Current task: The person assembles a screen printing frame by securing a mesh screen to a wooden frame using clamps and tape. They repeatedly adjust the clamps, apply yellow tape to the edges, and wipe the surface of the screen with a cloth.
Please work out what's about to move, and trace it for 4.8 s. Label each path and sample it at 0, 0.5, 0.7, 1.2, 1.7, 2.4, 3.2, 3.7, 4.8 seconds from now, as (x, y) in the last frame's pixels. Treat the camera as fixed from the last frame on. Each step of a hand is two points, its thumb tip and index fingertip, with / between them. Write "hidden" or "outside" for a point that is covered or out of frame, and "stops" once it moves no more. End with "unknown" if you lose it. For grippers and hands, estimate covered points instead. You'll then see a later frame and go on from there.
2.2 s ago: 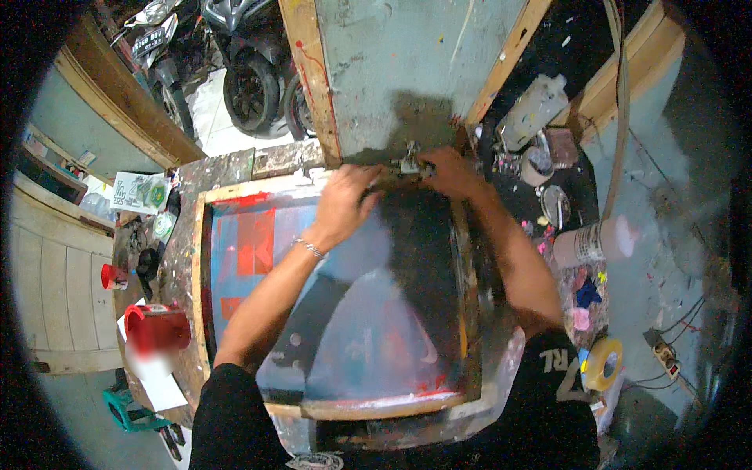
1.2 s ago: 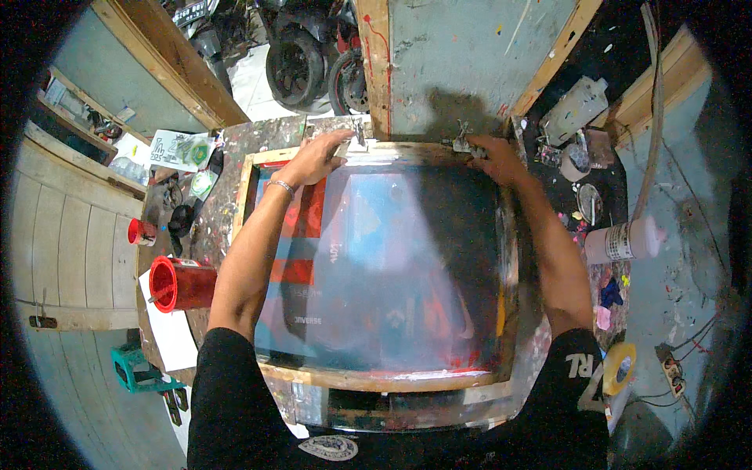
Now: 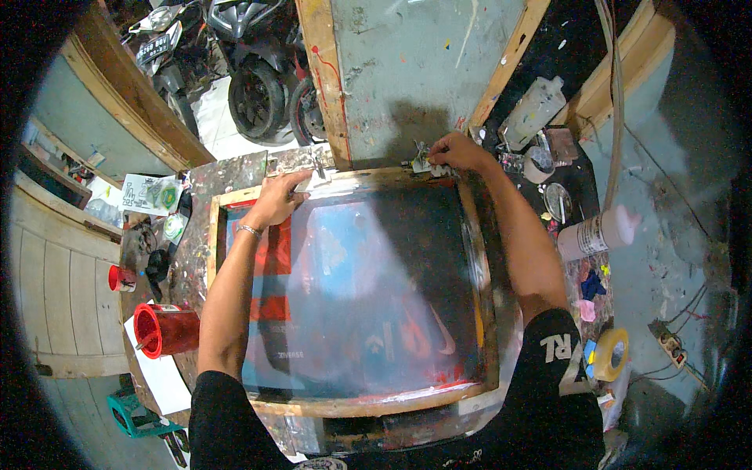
yellow cloth: hidden (457, 143) (469, 145) (453, 213) (481, 165) (443, 161) (429, 163) hidden (429, 164)
left hand: (305, 198)/(311, 175) (308, 196)/(311, 169) (309, 201)/(301, 166) (432, 198)/(430, 181) (419, 191)/(413, 163) (383, 186)/(391, 168) (385, 188)/(393, 169) (384, 190)/(393, 169) (320, 195)/(306, 171)
right hand: (434, 162)/(432, 159) (468, 138)/(467, 141) (479, 139)/(479, 145) (457, 190)/(448, 190) (473, 161)/(472, 155) (440, 163)/(436, 161) (433, 165)/(427, 161) (426, 162)/(426, 154) (430, 184)/(424, 159)

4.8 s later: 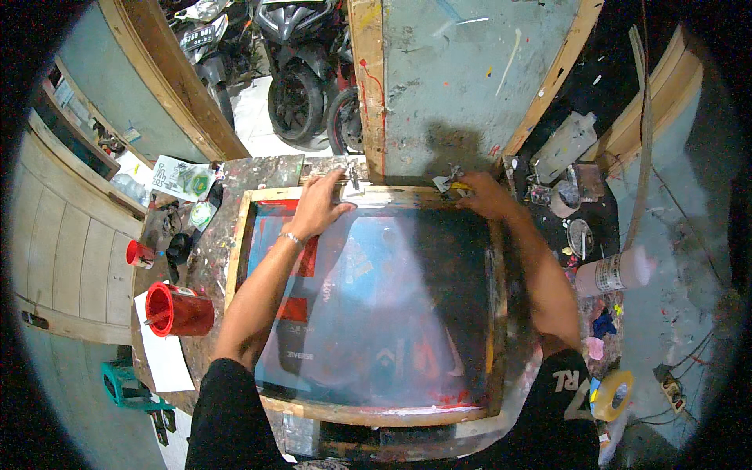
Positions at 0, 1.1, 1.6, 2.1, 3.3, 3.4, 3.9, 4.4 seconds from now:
left hand: (350, 205)/(339, 180) (350, 200)/(344, 173) (351, 199)/(346, 174) (344, 210)/(336, 169) (360, 416)/(350, 400) (360, 416)/(350, 399) (359, 411)/(348, 390) (369, 194)/(346, 176)
right hand: (457, 207)/(454, 182) (454, 204)/(450, 177) (458, 203)/(459, 169) (532, 322)/(538, 297) (477, 406)/(498, 378) (477, 406)/(498, 378) (483, 408)/(507, 377) (381, 174)/(365, 156)

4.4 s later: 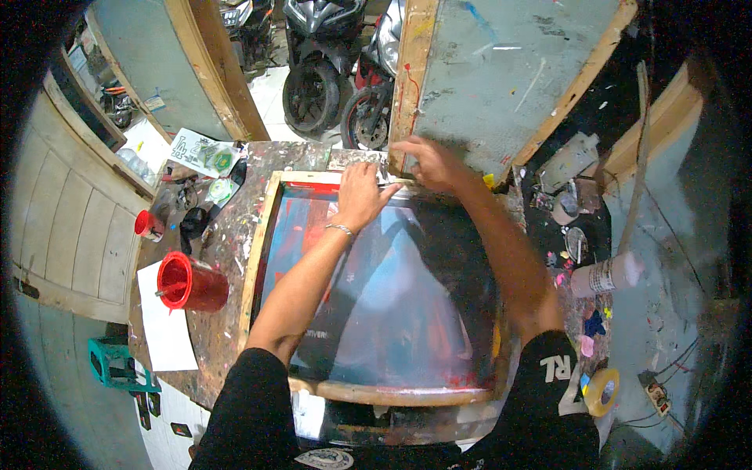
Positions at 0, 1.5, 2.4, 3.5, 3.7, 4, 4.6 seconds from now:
left hand: (392, 186)/(371, 167) (369, 197)/(373, 177) (376, 178)/(369, 170) (366, 176)/(362, 174) (369, 187)/(369, 173) (376, 190)/(375, 174) (381, 190)/(381, 173)
right hand: (406, 168)/(393, 151) (382, 169)/(387, 161) (381, 145)/(387, 155) (375, 146)/(385, 143) (408, 165)/(399, 159) (376, 154)/(395, 156) (386, 156)/(398, 160)

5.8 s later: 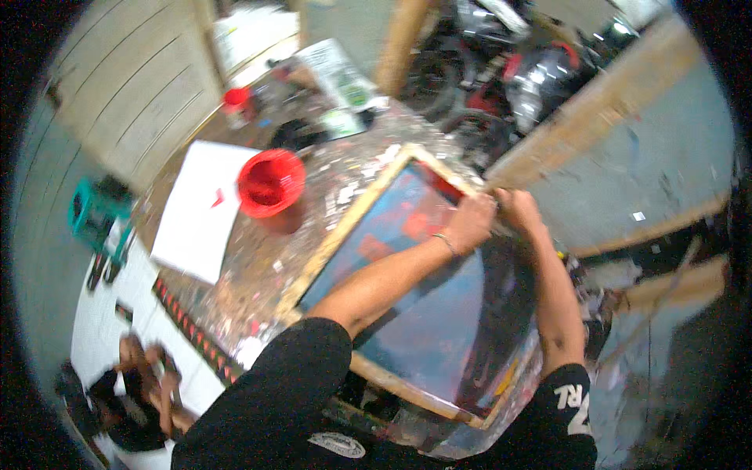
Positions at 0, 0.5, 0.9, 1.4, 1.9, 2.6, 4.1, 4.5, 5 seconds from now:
wooden screen printing frame with mesh: (423, 288) (413, 284) (422, 283) (443, 299) stops
left hand: (488, 229)/(489, 202) (350, 328)/(347, 296) (359, 331)/(351, 296) (344, 325)/(341, 296) (331, 319)/(333, 298) stops
right hand: (497, 201)/(497, 194) (504, 188)/(509, 200) (506, 190)/(511, 202) (548, 238)/(560, 243) (531, 248)/(531, 244) (538, 257)/(543, 244) (552, 239)/(549, 252) (553, 239)/(554, 251) (538, 239)/(542, 243)

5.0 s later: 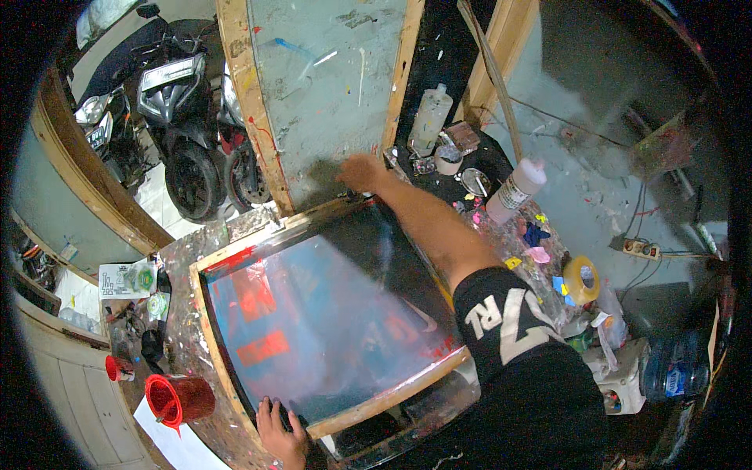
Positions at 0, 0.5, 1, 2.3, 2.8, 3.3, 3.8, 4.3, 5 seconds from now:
wooden screen printing frame with mesh: (329, 315) (318, 320) (322, 319) (311, 324) (288, 335) (268, 344) (283, 337) (315, 325) (282, 334)
metal hinge clamp: (353, 188) (351, 184) (344, 187) (351, 194) (376, 176) (354, 187) (381, 178) (352, 183) (360, 189)
left hand: (290, 416)/(275, 404) (292, 414)/(276, 403) (296, 414)/(280, 404) (294, 412)/(278, 403) (300, 409)/(280, 399) (308, 408)/(289, 397) (311, 411)/(288, 398) (294, 414)/(276, 404) (311, 410)/(292, 399)
right hand: (342, 181)/(350, 177) (351, 174)/(357, 172) (347, 173)/(350, 162) (342, 172)/(360, 171) (360, 164)/(363, 157) (363, 163)/(373, 156) (376, 153)/(390, 149) (347, 167)/(367, 162) (360, 163)/(371, 161)

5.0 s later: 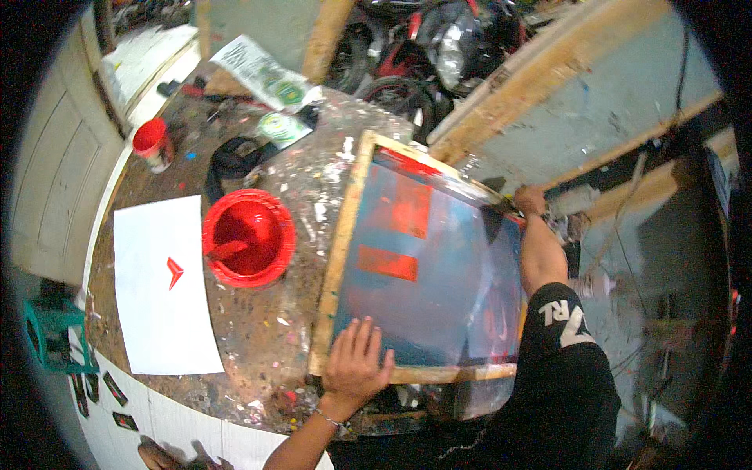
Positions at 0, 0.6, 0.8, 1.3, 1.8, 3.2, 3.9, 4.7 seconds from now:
wooden screen printing frame with mesh: (423, 264) (407, 261) (427, 271) (464, 292) (475, 292) (466, 288) (466, 285) (466, 293)
left hand: (387, 350)/(373, 329) (393, 356)/(377, 332) (387, 352)/(369, 329) (411, 385)/(413, 360) (416, 382)/(419, 363) (414, 379)/(414, 363) (408, 378)/(411, 360) (432, 378)/(433, 362)
right hand: (516, 187)/(519, 191) (526, 187)/(532, 184) (524, 202)/(531, 203) (542, 359)/(537, 365) (528, 370)/(522, 373) (528, 368)/(521, 370) (530, 366)/(525, 370) (537, 328)/(541, 325)

